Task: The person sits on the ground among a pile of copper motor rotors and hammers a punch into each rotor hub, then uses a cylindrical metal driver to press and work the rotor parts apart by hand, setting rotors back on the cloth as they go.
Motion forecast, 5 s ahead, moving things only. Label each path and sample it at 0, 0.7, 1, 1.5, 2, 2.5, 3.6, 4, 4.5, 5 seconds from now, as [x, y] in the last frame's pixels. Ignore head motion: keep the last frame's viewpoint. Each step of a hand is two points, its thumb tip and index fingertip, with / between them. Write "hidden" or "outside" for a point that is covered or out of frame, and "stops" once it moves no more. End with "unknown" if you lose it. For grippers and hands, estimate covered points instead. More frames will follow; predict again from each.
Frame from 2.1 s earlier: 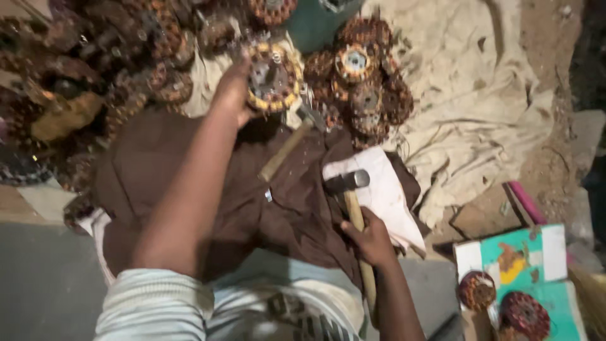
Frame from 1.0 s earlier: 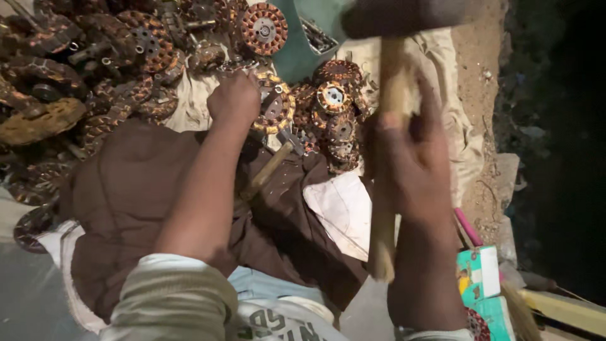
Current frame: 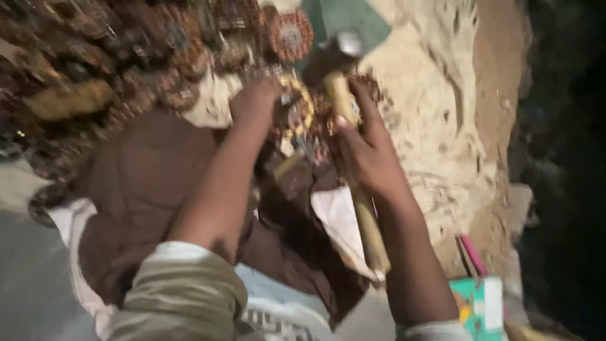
yellow-rimmed copper motor rotor: [290, 107] [288, 107] [285, 104] [287, 109] [239, 107] [279, 123] [287, 113] [290, 108] stops
large hammer with long wooden handle: [351, 137] [341, 188] [310, 197] [300, 198] [300, 198] [300, 198] [300, 198] [300, 203] [387, 190] [378, 150]
gray hollow metal cylinder: hidden hidden hidden hidden [324, 157] [299, 146] hidden hidden hidden hidden
thin steel rotor shaft: [291, 101] [292, 99] [292, 98] [290, 100] [269, 96] [242, 89] [288, 105] [290, 101] stops
left hand: [277, 74]/[266, 82] [270, 80]/[263, 84] [266, 90]/[271, 86] [297, 115]/[291, 85] [221, 95]/[257, 88] [271, 106]/[282, 99] [290, 78]/[278, 71] [289, 78]/[276, 83] [285, 72]/[275, 85] [284, 75]/[274, 82]
right hand: [342, 121]/[354, 85] [338, 177]/[350, 158] [297, 181]/[314, 156] [266, 131]/[277, 121] [314, 168]/[329, 148] [287, 155]/[299, 133] [271, 129]/[280, 105] [287, 189]/[318, 157] [389, 155]/[396, 142] [352, 109]/[365, 78]

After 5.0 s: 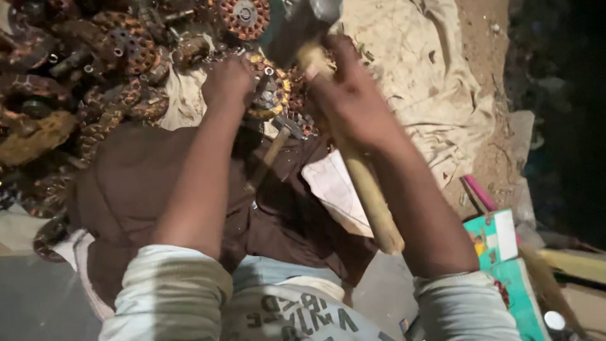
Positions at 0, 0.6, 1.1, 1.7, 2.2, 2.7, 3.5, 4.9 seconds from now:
yellow-rimmed copper motor rotor: [265, 90] [264, 88] [254, 81] [261, 94] [247, 109] [265, 178] [353, 117] hidden
large hammer with long wooden handle: [339, 123] [338, 168] [323, 159] [312, 203] [288, 187] [279, 188] stops
gray hollow metal cylinder: hidden hidden hidden hidden hidden hidden [244, 159] [255, 178]
thin steel rotor shaft: [264, 81] [266, 83] [263, 87] [260, 93] [247, 110] hidden hidden hidden
left hand: [246, 57]/[238, 66] [246, 67]/[242, 74] [246, 68]/[240, 65] [242, 64]/[234, 70] [218, 91]/[223, 103] [249, 172]/[249, 172] [231, 158]/[248, 162] [209, 163]/[255, 160]
right hand: [313, 82]/[323, 44] [323, 117]/[319, 118] [284, 101]/[291, 70] [301, 163]/[314, 147] [291, 165]/[301, 151] [280, 189]/[279, 175] [371, 141]/[353, 133] [265, 204]/[260, 151]

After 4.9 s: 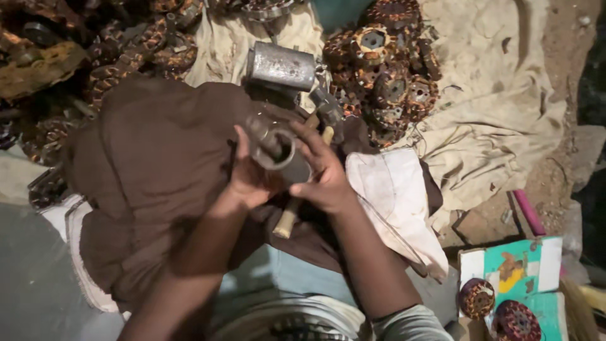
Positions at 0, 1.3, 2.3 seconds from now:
gray hollow metal cylinder: [284, 157] [276, 178] [232, 132]
left hand: [233, 132]/[285, 136] [301, 190]/[292, 164] [197, 104]/[219, 101]
right hand: [295, 191]/[296, 126] [296, 146]/[269, 148] [267, 184]/[265, 178]

